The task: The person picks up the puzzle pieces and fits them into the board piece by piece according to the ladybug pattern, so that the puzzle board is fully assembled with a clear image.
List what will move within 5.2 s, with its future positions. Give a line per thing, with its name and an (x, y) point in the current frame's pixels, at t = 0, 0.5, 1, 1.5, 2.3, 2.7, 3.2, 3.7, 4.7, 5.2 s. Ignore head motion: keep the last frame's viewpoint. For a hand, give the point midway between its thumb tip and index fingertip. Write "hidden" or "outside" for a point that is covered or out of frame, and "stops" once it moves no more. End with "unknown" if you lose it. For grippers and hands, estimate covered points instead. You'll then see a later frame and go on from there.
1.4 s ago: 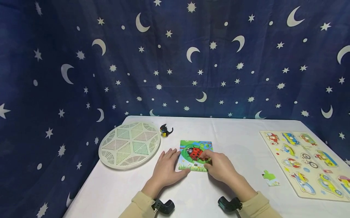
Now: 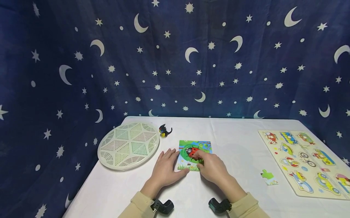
green corner puzzle piece: (269, 177) (269, 177) (269, 177) (269, 177) (268, 175) (267, 175) (267, 173) (260, 168) (240, 168) (231, 169)
right hand: (197, 163) (198, 165) (198, 167) (221, 161) (270, 177) (268, 178) (267, 176) (260, 170) (241, 172) (232, 173)

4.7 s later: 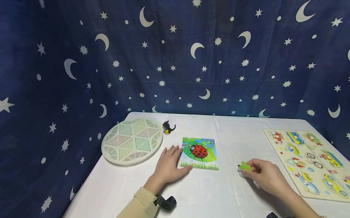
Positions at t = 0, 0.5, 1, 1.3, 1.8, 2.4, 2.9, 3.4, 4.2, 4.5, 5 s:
green corner puzzle piece: (244, 168) (235, 168) (229, 167) (222, 164) (215, 162) (212, 161) stops
right hand: (245, 171) (236, 172) (231, 172) (225, 168) (217, 164) (214, 164) (213, 164) stops

